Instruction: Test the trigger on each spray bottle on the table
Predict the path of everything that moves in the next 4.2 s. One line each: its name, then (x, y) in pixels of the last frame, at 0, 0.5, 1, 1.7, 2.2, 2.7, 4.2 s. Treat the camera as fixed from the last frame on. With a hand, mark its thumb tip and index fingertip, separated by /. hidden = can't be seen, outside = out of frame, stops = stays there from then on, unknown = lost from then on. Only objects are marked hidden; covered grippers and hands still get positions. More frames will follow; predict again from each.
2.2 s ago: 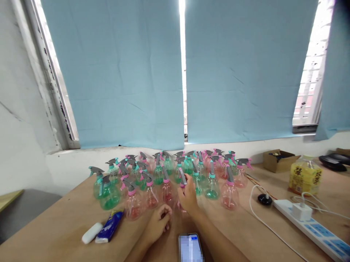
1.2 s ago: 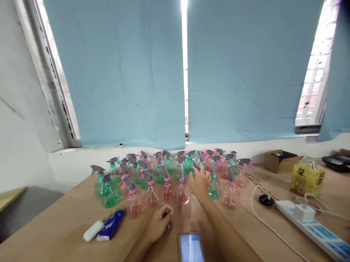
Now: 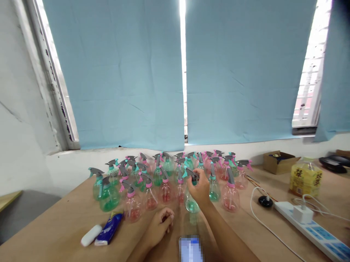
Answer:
green spray bottle: (192, 196) (186, 198) (183, 206) stops
right hand: (192, 177)/(193, 172) (186, 179)/(188, 172) (180, 188)/(183, 178) (178, 191)/(175, 191) (178, 198)/(170, 193) (178, 197)/(173, 197) (180, 194)/(173, 194)

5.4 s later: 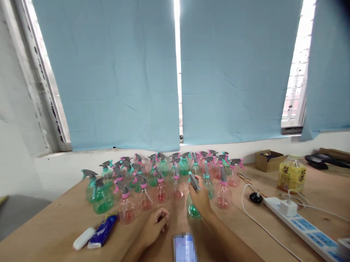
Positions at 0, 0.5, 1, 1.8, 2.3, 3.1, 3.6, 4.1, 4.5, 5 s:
green spray bottle: (193, 201) (191, 190) (188, 186) stops
green spray bottle: (208, 186) (208, 186) (208, 186) (208, 184) (207, 187) (182, 202) (186, 203) (186, 205) (184, 207) (183, 209)
right hand: (191, 185)/(192, 179) (188, 183)/(191, 173) (194, 187)/(195, 173) (199, 182)/(205, 171) (197, 190)/(203, 174) (187, 205)/(186, 189) (187, 210)/(189, 194) (188, 210)/(185, 193) (181, 204)/(182, 191) (175, 193)/(170, 187)

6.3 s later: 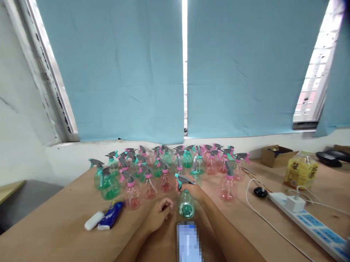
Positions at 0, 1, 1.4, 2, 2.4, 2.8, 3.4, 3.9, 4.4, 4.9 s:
green spray bottle: (186, 201) (185, 201) (197, 203) (209, 185) stops
pink spray bottle: (229, 187) (229, 187) (229, 187) (229, 187) (229, 187) (229, 187) (225, 188) (225, 203) (192, 203) (186, 201)
right hand: (182, 189)/(177, 189) (181, 190)/(175, 188) (195, 188)/(190, 181) (207, 173)/(212, 169) (205, 171)/(211, 164) (206, 175)/(216, 163) (227, 172)/(229, 164) (224, 186)/(223, 179) (188, 193)/(180, 181) (181, 190)/(173, 184)

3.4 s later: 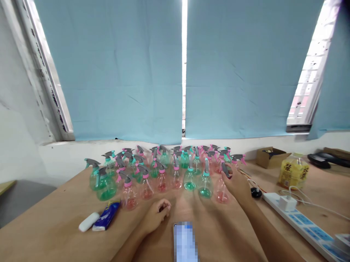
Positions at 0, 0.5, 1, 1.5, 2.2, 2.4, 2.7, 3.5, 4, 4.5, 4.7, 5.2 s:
pink spray bottle: (222, 188) (222, 203) (189, 203) (183, 201) (183, 202) (184, 202) (184, 203) (183, 202) (194, 203) (229, 198) (228, 193) (228, 192)
left hand: (171, 206)/(170, 211) (171, 207)/(171, 211) (172, 206)/(171, 211) (172, 207)/(171, 211) (172, 207)/(171, 211) (172, 207)/(171, 211) (172, 207)/(171, 211) (171, 208)/(171, 211) (172, 208)/(171, 211) (171, 207)/(171, 212) (168, 211)/(170, 212) (129, 191)/(115, 183)
right hand: (224, 173)/(225, 165) (221, 186)/(220, 180) (185, 194)/(178, 182) (179, 190)/(171, 185) (180, 190)/(173, 187) (180, 191)/(174, 188) (181, 190)/(174, 188) (180, 189)/(174, 185) (190, 187)/(188, 184) (227, 183)/(231, 174) (225, 180)/(228, 172) (236, 180)/(253, 170)

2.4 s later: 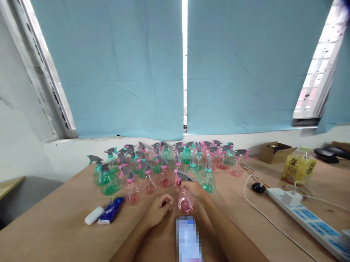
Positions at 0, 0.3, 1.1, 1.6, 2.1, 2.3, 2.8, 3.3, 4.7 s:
pink spray bottle: (185, 197) (185, 197) (185, 197) (196, 198) (231, 193) (230, 188) stops
pink spray bottle: (132, 190) (132, 190) (132, 190) (132, 190) (132, 190) (132, 190) (132, 190) hidden (185, 195)
left hand: (174, 202)/(173, 205) (173, 202)/(173, 205) (173, 203)/(173, 205) (174, 202)/(173, 205) (173, 201)/(173, 206) (170, 205)/(171, 206) (131, 186)/(117, 179) unknown
right hand: (181, 186)/(176, 184) (182, 185)/(176, 183) (181, 184)/(175, 180) (192, 182)/(189, 179) (229, 178)/(233, 169) (227, 175)/(230, 167) (239, 175)/(257, 165) (230, 183)/(240, 173) (181, 183)/(176, 181)

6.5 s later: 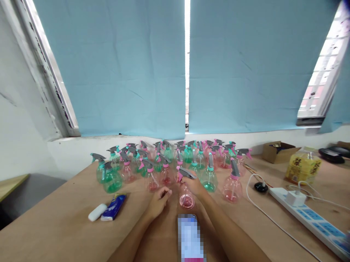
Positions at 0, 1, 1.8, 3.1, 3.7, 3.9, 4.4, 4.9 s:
pink spray bottle: (186, 194) (134, 196) (135, 187) stops
pink spray bottle: (152, 180) (151, 179) (187, 195) stops
left hand: (172, 191)/(170, 197) (138, 198)/(133, 185) (161, 200)/(154, 192) (173, 195)/(174, 198) stops
right hand: (182, 181)/(177, 176) (149, 166)/(145, 171) (183, 175)/(183, 169) (185, 185)/(180, 184) (184, 185)/(180, 184) (184, 185)/(177, 182) (184, 185)/(177, 180) (182, 181)/(178, 177)

